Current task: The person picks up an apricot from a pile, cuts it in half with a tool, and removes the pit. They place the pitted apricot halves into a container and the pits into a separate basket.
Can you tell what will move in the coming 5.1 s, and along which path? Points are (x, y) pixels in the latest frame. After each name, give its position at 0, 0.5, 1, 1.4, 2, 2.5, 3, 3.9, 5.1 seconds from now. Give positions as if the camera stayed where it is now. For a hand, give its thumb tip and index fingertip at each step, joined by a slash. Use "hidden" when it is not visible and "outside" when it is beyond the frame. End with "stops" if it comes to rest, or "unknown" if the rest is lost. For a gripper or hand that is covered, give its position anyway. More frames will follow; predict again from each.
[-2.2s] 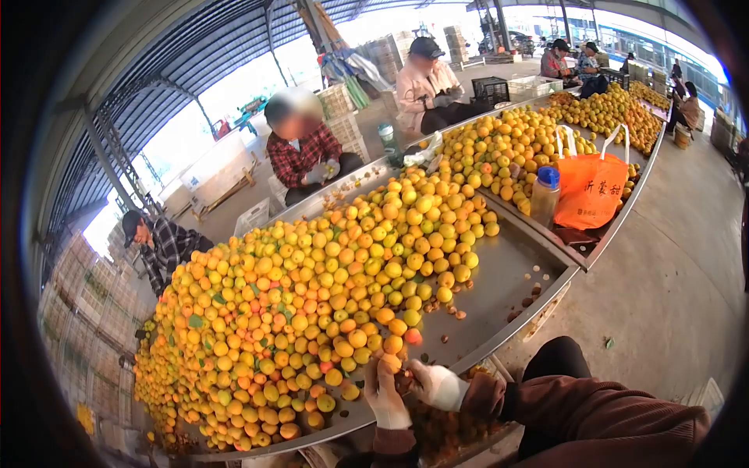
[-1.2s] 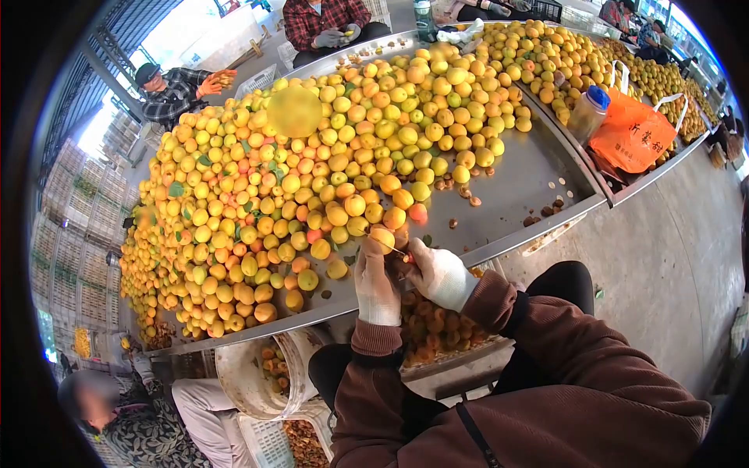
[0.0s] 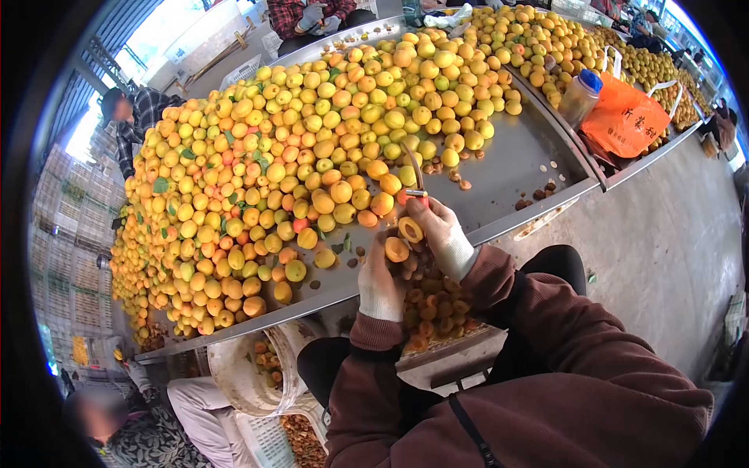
curved knife with red handle: (418, 191) (418, 208) (419, 211) (438, 179) (466, 208) (463, 165) (427, 181) (409, 193) (391, 238)
orange apricot: (403, 240) (392, 248) (399, 248) (396, 238) (414, 240) (414, 239) (386, 226) (374, 230) hidden
yellow apricot: (324, 257) (324, 257) (324, 257) (324, 257) (324, 257) (324, 257) (324, 257) (324, 257) (364, 228)
left hand: (378, 233)/(402, 235) (402, 241)/(401, 235) (397, 241)/(397, 231) (389, 238)/(393, 229) (417, 236)/(420, 230) (410, 239)/(417, 230) (389, 225)/(387, 216) (366, 231)/(375, 219) (358, 237)/(355, 217)
right hand: (410, 203)/(403, 213) (413, 220)/(409, 219) (412, 223)/(404, 232) (424, 188)/(421, 199) (416, 203)/(425, 202) (440, 161)/(449, 190) (407, 182)/(414, 191) (405, 209)/(418, 207) (392, 256)/(393, 242)

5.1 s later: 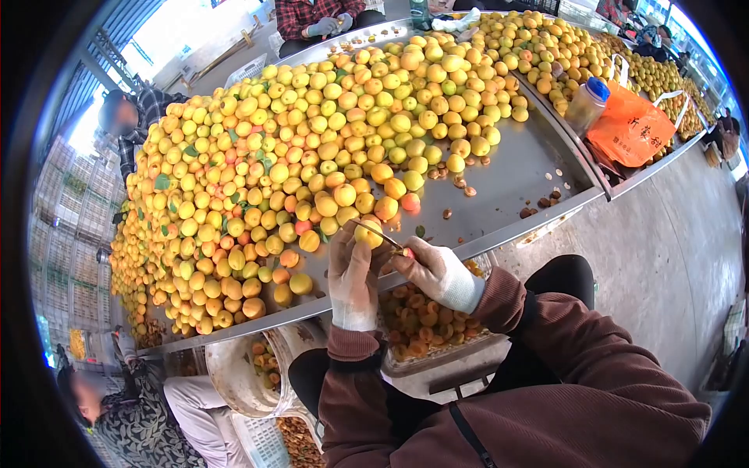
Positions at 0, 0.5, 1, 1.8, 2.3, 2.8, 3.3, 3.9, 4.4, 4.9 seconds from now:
curved knife with red handle: (396, 245) (396, 243) (392, 249) (389, 242) (388, 245) (390, 257) (406, 213) (410, 221) (427, 210) (421, 225)
yellow apricot: (369, 234) (367, 231) (373, 235) (366, 231) (373, 233) (373, 244) (398, 248) (408, 259) (416, 267) (403, 269)
left hand: (362, 243)/(359, 222) (367, 242)/(361, 224) (372, 239)/(370, 222) (363, 232)/(371, 222) (367, 233)/(364, 216) (350, 239)/(384, 231) (386, 245)/(390, 236) (399, 243)/(399, 241) (401, 257)/(418, 258) (410, 256)/(411, 254)
right hand: (396, 262)/(397, 248) (393, 262)/(401, 255) (392, 265)/(399, 250) (386, 262)/(392, 245) (388, 263)/(393, 241) (391, 272)/(399, 253) (402, 230)/(405, 227) (410, 233)/(413, 233) (417, 228)/(413, 231) (411, 237)/(413, 238)

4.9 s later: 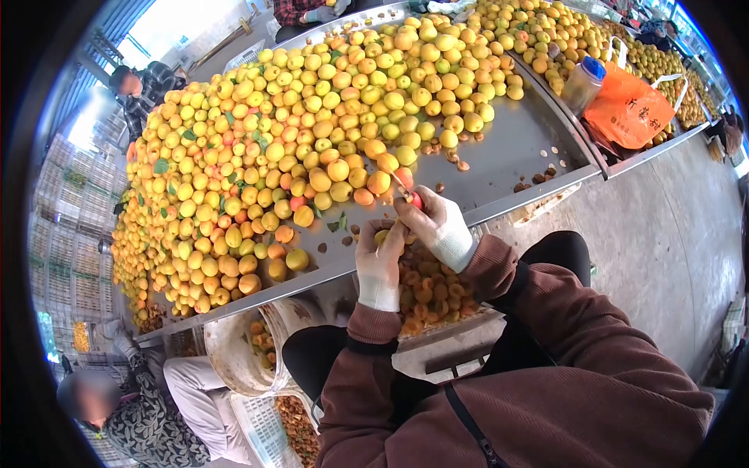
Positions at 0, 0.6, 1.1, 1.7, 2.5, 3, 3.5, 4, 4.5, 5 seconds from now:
curved knife with red handle: (408, 194) (466, 137) (447, 185) (467, 142) (453, 134) (405, 196) (442, 140) (395, 190) (379, 226) (374, 228)
yellow apricot: (390, 236) (407, 224) (414, 226) (416, 226) (408, 227) (384, 210) hidden hidden hidden hidden
yellow-green apricot: (297, 259) (297, 259) (297, 259) (297, 259) (297, 259) (297, 259) (297, 259) (338, 231) (364, 241) (362, 242)
left hand: (398, 224)/(399, 223) (394, 223)/(398, 212) (410, 226)/(416, 217) (403, 223)/(410, 213) (402, 223)/(410, 209) (390, 218)/(387, 204) (365, 237)/(344, 220) (334, 226)/(338, 214) (333, 217)/(362, 221) (353, 224)/(351, 217)
right hand: (399, 205)/(401, 207) (441, 146)/(441, 173) (410, 178)/(416, 182) (436, 146)/(448, 170) (428, 133)/(435, 164) (391, 206)/(399, 200) (430, 150)/(431, 157) (399, 201)/(388, 221) (382, 239)/(370, 236) (374, 242)/(380, 240)

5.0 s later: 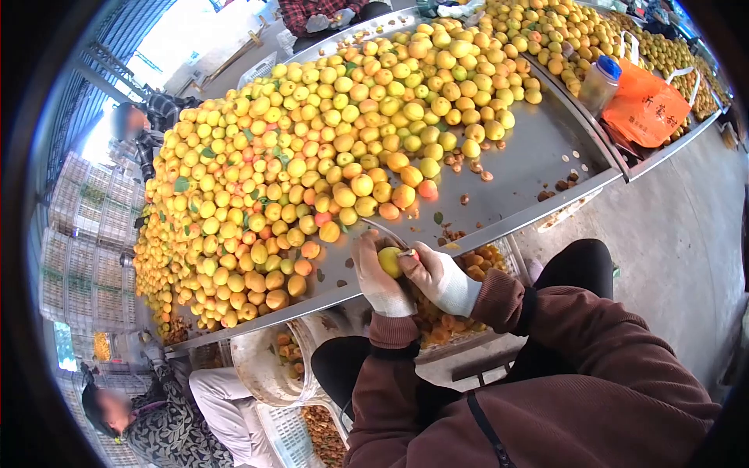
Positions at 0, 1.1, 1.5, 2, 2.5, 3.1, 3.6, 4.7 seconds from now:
curved knife with red handle: (401, 246) (403, 246) (404, 248) (405, 242) (399, 248) (398, 254) (418, 203) (410, 251)
yellow-green apricot: (391, 261) (382, 239) (385, 232) (378, 234) (377, 235) (381, 242) hidden hidden
left hand: (381, 243)/(378, 235) (361, 234)/(366, 214) (354, 235)/(395, 232) (356, 236)/(383, 222) (350, 239)/(386, 229) (348, 236)/(391, 233) (417, 235)/(409, 226) (407, 247)/(427, 240)
right hand: (402, 260)/(408, 257) (401, 260)/(406, 259) (404, 262)/(412, 245) (401, 261)/(408, 252) (397, 265)/(402, 246) (401, 268)/(408, 252) (417, 219)/(420, 215) (420, 259)/(430, 250)

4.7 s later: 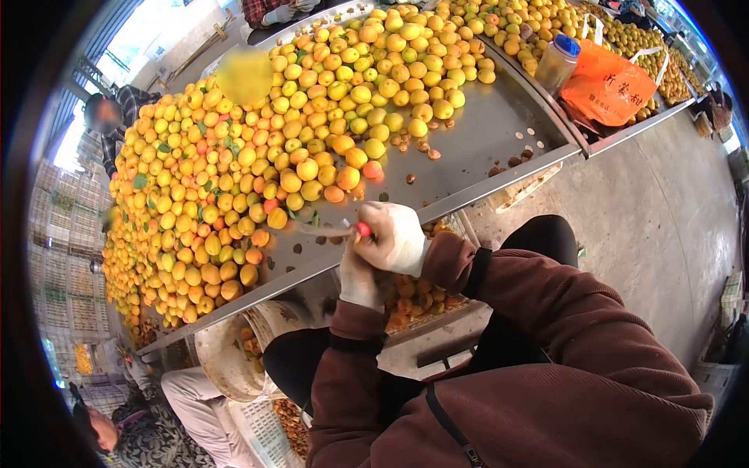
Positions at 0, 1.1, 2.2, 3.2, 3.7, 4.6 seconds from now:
curved knife with red handle: (346, 229) (356, 211) (365, 244) (349, 214) (382, 147) (322, 188)
yellow-green apricot: hidden (371, 252) hidden (333, 228) (346, 235) hidden
orange apricot with red blush: (348, 178) (348, 178) (348, 178) (348, 178) (348, 178) (354, 217)
left hand: (352, 229)/(372, 221) (334, 227)/(369, 220) (356, 219)/(382, 218) (338, 208)/(352, 202) (344, 221)/(358, 220) (331, 222)/(329, 201)
right hand: (358, 238)/(367, 228) (352, 222)/(356, 223) (337, 248)/(344, 244) (347, 235)/(352, 201) (366, 164)/(375, 158) (324, 208)/(342, 227)

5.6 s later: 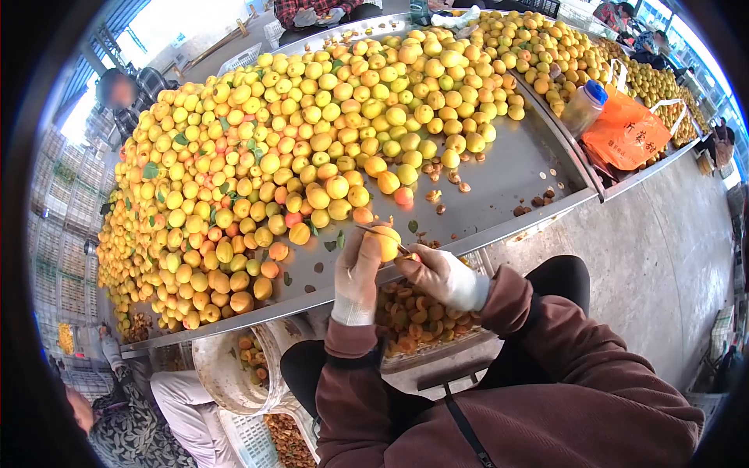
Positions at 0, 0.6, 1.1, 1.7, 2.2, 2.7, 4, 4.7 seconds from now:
curved knife with red handle: (401, 248) (405, 256) (406, 257) (420, 219) (413, 216) (432, 223) (477, 212) (419, 242)
orange apricot with red blush: (384, 243) (385, 246) (372, 248) (378, 250) (398, 261) (418, 272) (424, 271) (407, 270)
left hand: (360, 238)/(383, 227) (389, 245)/(383, 228) (384, 254)/(323, 213) (365, 240)/(356, 221) (402, 241)/(403, 241) (399, 248)/(418, 254) (424, 262)/(415, 253) (383, 238)/(407, 241)
right hand: (402, 258)/(402, 256) (400, 265)/(408, 260) (406, 272)/(412, 264) (410, 246)/(412, 235) (409, 230)/(417, 234) (422, 242)/(422, 241) (444, 214)/(443, 235) (398, 258)/(406, 244)

